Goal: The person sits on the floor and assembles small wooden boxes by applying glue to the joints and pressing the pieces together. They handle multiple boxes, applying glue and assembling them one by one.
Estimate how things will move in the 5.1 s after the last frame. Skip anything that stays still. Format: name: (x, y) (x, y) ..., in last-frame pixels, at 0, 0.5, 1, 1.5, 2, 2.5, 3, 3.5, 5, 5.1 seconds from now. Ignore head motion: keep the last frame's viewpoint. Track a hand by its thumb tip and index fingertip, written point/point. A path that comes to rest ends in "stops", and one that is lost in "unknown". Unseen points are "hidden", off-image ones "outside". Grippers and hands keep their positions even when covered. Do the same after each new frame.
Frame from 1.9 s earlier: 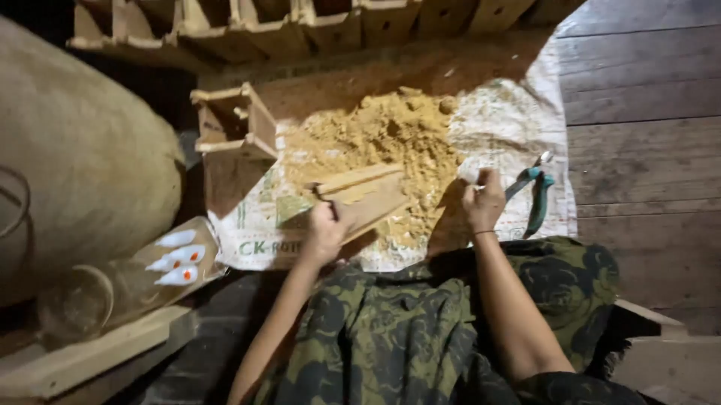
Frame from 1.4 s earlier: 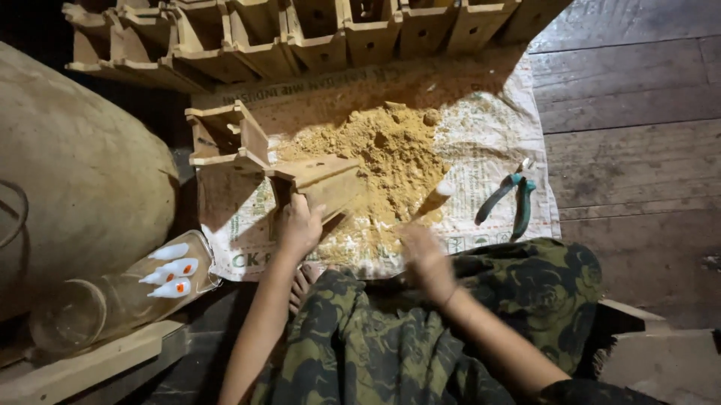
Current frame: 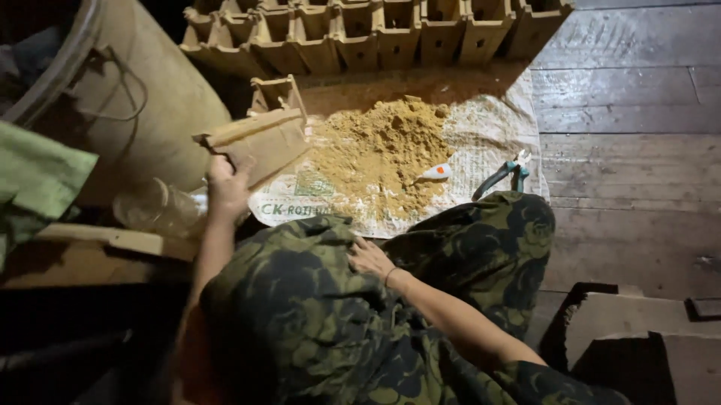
tapered wooden box: (257, 145) (260, 115) (328, 136) (333, 139) (338, 147) (355, 163) (352, 181) (361, 187) (347, 147) (357, 143)
left hand: (253, 157)/(243, 147) (253, 129)/(238, 122) (326, 150)/(317, 143) (347, 166)/(338, 149) (328, 155)/(323, 161) (330, 165)/(329, 167) (300, 158)/(334, 155) (346, 189)/(349, 186) (355, 169)/(354, 166) (362, 163)/(365, 161)
right hand: (350, 248)/(347, 242) (358, 264)/(355, 260) (353, 278)/(369, 274) (361, 275)/(373, 272) (370, 273)/(378, 271) (389, 213)/(401, 186) (377, 202)/(387, 192) (406, 170)/(401, 190) (412, 175)/(414, 164) (414, 174)/(414, 166)

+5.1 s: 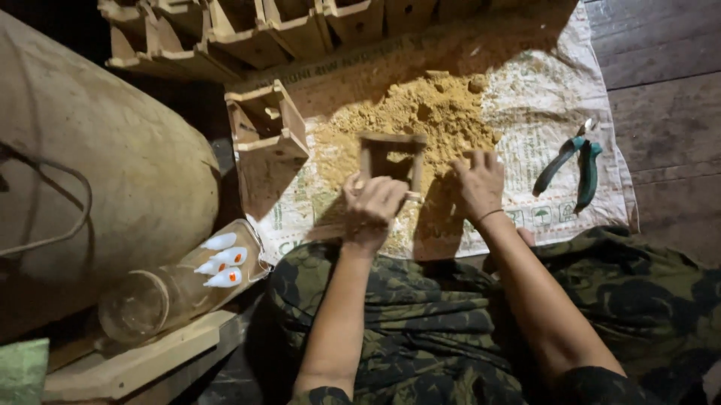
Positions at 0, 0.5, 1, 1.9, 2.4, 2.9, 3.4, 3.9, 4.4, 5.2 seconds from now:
tapered wooden box: (390, 166) (408, 160) (403, 163) (397, 168) (401, 170) (401, 170) (400, 171) (382, 157) (358, 148) (377, 170)
left hand: (401, 192)/(405, 190) (422, 188)/(348, 132) (436, 192)/(350, 152) (388, 205)/(378, 161) (387, 207)/(380, 161) (382, 205)/(383, 159) (381, 209)/(380, 157) (385, 196)/(328, 136) (369, 191)/(312, 143) (353, 206)/(315, 152)
right hand: (454, 175)/(453, 166) (454, 178)/(452, 175) (460, 143)/(456, 142) (439, 191)/(440, 188) (464, 184)/(453, 181) (471, 186)/(457, 191) (467, 185)/(456, 188) (464, 181)/(458, 168) (447, 175)/(450, 177) (450, 177)/(456, 179)

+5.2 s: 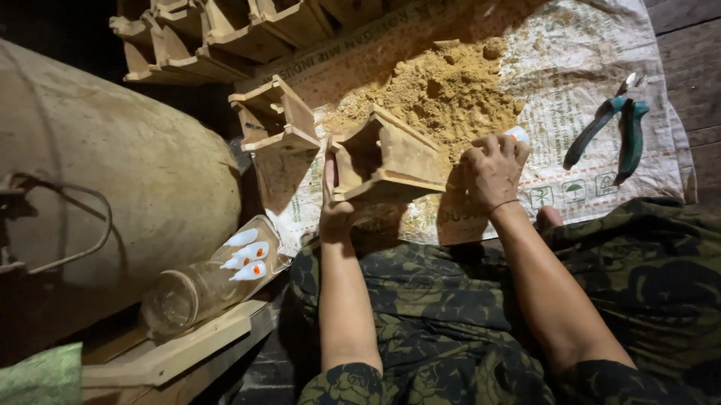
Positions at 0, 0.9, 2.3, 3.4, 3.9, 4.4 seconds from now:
tapered wooden box: (383, 158) (413, 174) (416, 177) (406, 187) (402, 167) (414, 164)
left hand: (360, 197)/(319, 145) (398, 212)/(376, 135) (405, 217)/(386, 135) (431, 218)/(401, 158) (396, 205)/(378, 146) (404, 202)/(395, 150)
right hand: (465, 156)/(471, 158) (442, 143)/(444, 142) (470, 150)/(468, 144) (418, 173)/(411, 174) (466, 171)/(468, 161) (456, 138)/(458, 147)

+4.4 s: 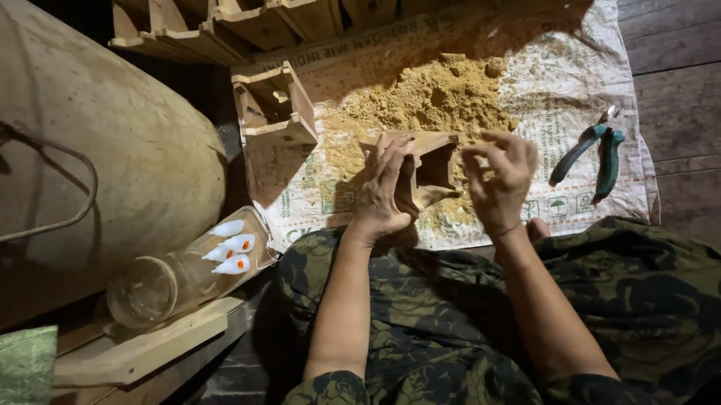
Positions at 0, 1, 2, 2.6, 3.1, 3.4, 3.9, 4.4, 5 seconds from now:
tapered wooden box: (421, 169) (415, 166) (388, 158) (371, 156) (378, 155) (376, 155) (374, 142) (398, 148) (399, 152)
left hand: (405, 205)/(405, 153) (400, 195)/(409, 147) (398, 201)/(356, 133) (341, 198)/(337, 179) (337, 189)/(346, 144) (339, 197)/(343, 151) (387, 186)/(329, 133) (394, 182)/(362, 122) (390, 186)/(368, 125)
right hand: (466, 147)/(468, 155) (430, 164)/(418, 162) (471, 150)/(462, 150) (452, 174)/(455, 172) (450, 179)/(455, 181) (451, 179)/(455, 181) (460, 162)/(459, 165) (405, 186)/(407, 189) (392, 197)/(393, 192)

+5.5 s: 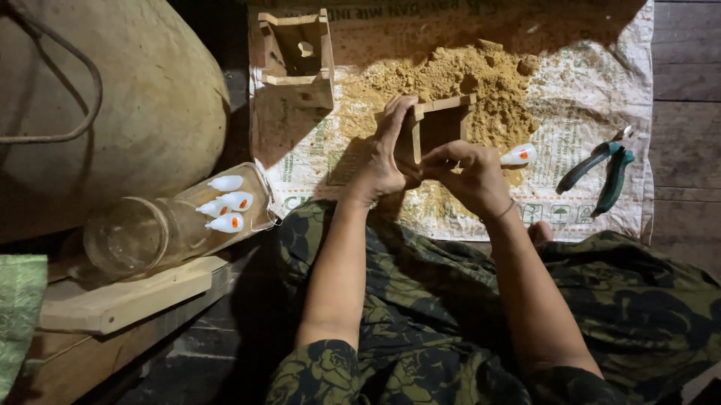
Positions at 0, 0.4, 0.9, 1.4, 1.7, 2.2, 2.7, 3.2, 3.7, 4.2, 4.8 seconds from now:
tapered wooden box: (435, 130) (433, 133) (434, 134) (434, 137) (429, 133) (437, 157) (445, 159) stops
small white glue bottle: (518, 155) (518, 155) (513, 156) (529, 147) (535, 139) (539, 147) (513, 151) (506, 153) stops
left hand: (423, 171)/(411, 95) (423, 169)/(409, 89) (416, 169)/(407, 90) (414, 169)/(411, 93) (411, 181)/(396, 101) (422, 200)/(402, 119) (428, 200)/(413, 117) stops
right hand: (417, 175)/(419, 163) (454, 148)/(451, 148) (520, 171)/(514, 145) (512, 152)/(537, 140) (526, 148)/(542, 130) (525, 152)/(542, 130) (507, 155)/(520, 138) (506, 155)/(512, 142) (503, 153)/(508, 145) stops

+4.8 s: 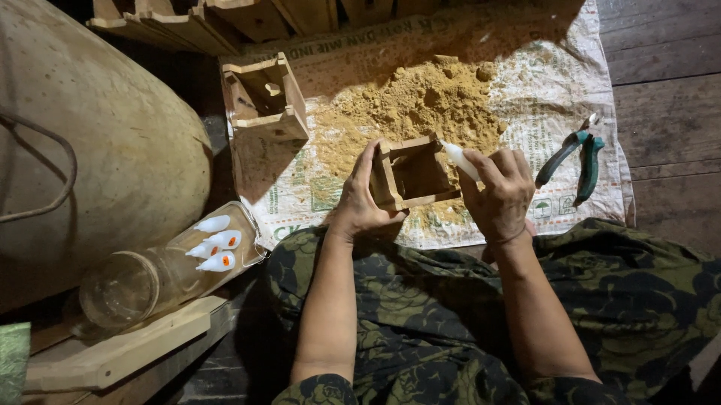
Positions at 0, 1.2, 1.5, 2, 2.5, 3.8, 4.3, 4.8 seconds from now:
tapered wooden box: (415, 173) (411, 171) (412, 171) (412, 169) (409, 167) (401, 158) (401, 160) (414, 176)
small white glue bottle: (463, 161) (440, 163) (423, 164) (418, 163) (443, 162) (435, 201) (476, 185) (486, 198)
left hand: (403, 214)/(379, 138) (405, 204)/(387, 140) (403, 199)/(386, 139) (402, 198)/(385, 139) (404, 200)/(381, 133) (400, 197)/(369, 125) (399, 201)/(368, 127) (389, 212)/(388, 142)
right hand: (462, 164)/(465, 154) (444, 169)/(449, 155) (423, 169)/(428, 153) (416, 167)/(422, 153) (445, 166)/(450, 156) (437, 202)/(440, 195) (476, 188)/(484, 176) (484, 202)/(492, 190)

